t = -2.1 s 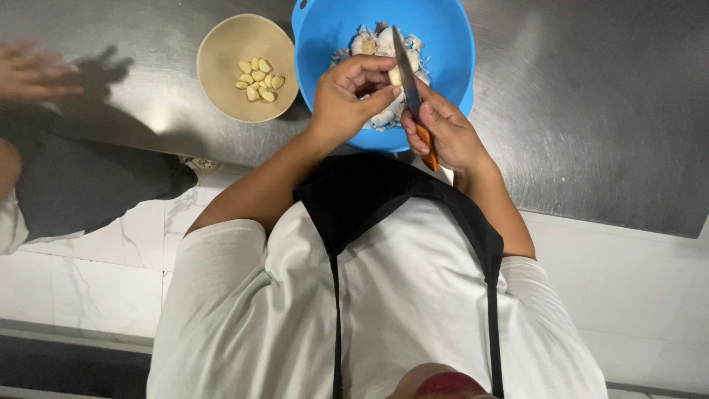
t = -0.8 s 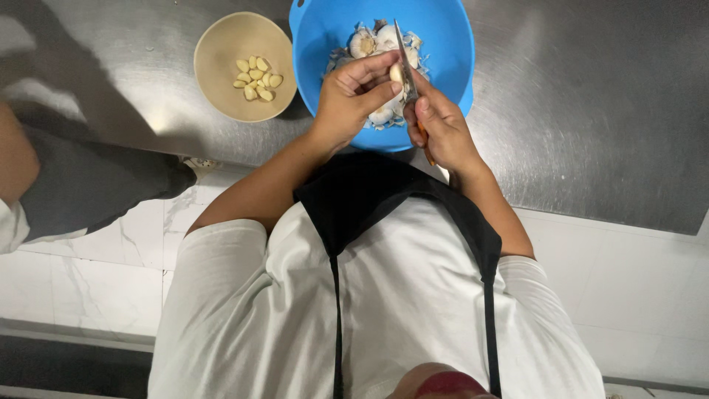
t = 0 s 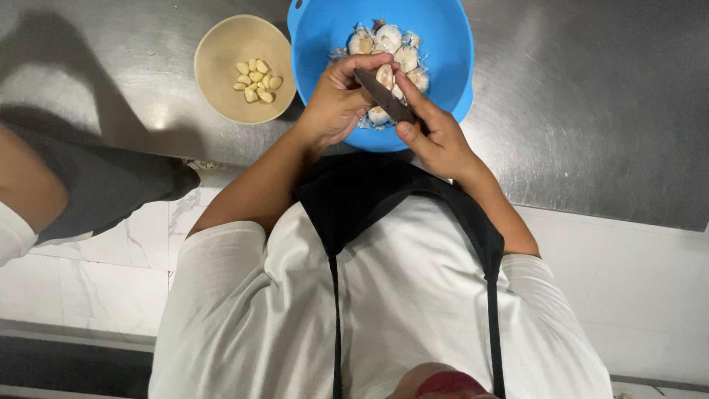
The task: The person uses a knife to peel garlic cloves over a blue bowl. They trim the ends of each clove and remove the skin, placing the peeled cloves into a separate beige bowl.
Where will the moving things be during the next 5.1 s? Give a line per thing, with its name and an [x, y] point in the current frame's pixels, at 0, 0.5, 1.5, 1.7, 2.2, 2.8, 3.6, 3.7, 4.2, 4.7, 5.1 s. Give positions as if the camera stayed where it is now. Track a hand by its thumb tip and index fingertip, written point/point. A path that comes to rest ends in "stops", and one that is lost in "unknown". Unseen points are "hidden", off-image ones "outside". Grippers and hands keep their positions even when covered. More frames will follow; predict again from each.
orange-handled knife: [401, 112] [406, 102] [407, 101] [411, 96] [418, 91] [413, 96] [412, 93] [412, 94] [415, 91] stops
garlic clove: [384, 76] [385, 76] [390, 76] [390, 74] [390, 75] [395, 69] [395, 69] [395, 70] [396, 71] stops
left hand: [384, 82]/[388, 54] [386, 86]/[392, 57] [393, 86]/[394, 57] [391, 84]/[394, 54] [389, 81]/[392, 57] [395, 82]/[390, 59] [393, 80]/[392, 60] [393, 80]/[392, 62] [393, 79]/[395, 60] [393, 79]/[399, 63] [395, 77]/[401, 63]
right hand: [397, 126]/[399, 75] [405, 113]/[401, 76] [410, 103]/[401, 72] [419, 96]/[402, 71] [429, 90]/[411, 60] [421, 98]/[405, 70] [420, 97]/[405, 66] [421, 97]/[404, 68] [425, 92]/[410, 67] stops

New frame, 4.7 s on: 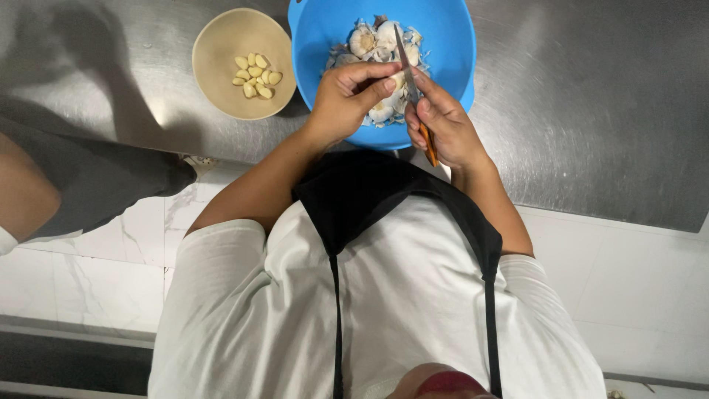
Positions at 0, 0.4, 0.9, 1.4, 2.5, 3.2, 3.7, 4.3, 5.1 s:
orange-handled knife: [414, 96] [417, 95] [419, 94] [407, 102] [412, 98] [402, 95] [408, 91] [401, 103] [420, 81]
garlic clove: [398, 79] [397, 81] [390, 83] [388, 76] [389, 75] [382, 70] [387, 75] stops
left hand: [392, 84]/[399, 68] [395, 82]/[401, 68] [386, 84]/[400, 67] [385, 78]/[390, 59] [382, 77]/[389, 60] [374, 71]/[383, 51] stops
right hand: [426, 101]/[409, 69] [427, 96]/[406, 70] [435, 91]/[409, 92] [417, 104]/[403, 68] [424, 93]/[400, 71] [405, 106]/[410, 65] [409, 102]/[408, 68] [395, 114]/[400, 73] [419, 96]/[420, 62]

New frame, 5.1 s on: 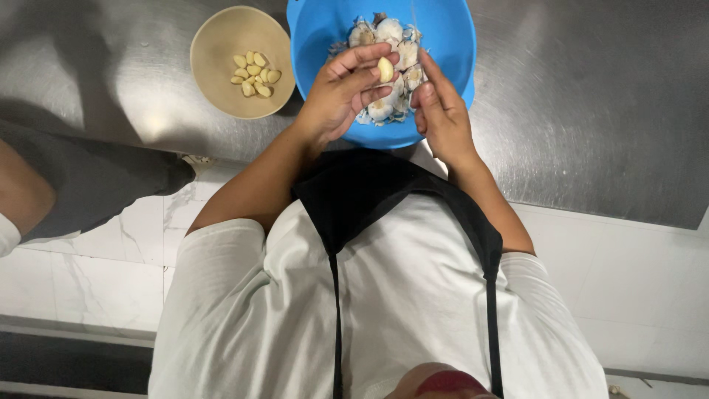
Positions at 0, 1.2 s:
orange-handled knife: [421, 75] [405, 102]
garlic clove: [384, 70] [384, 85]
left hand: [375, 69]/[387, 47] [381, 79]/[389, 66]
right hand: [421, 90]/[422, 55] [403, 113]/[406, 78]

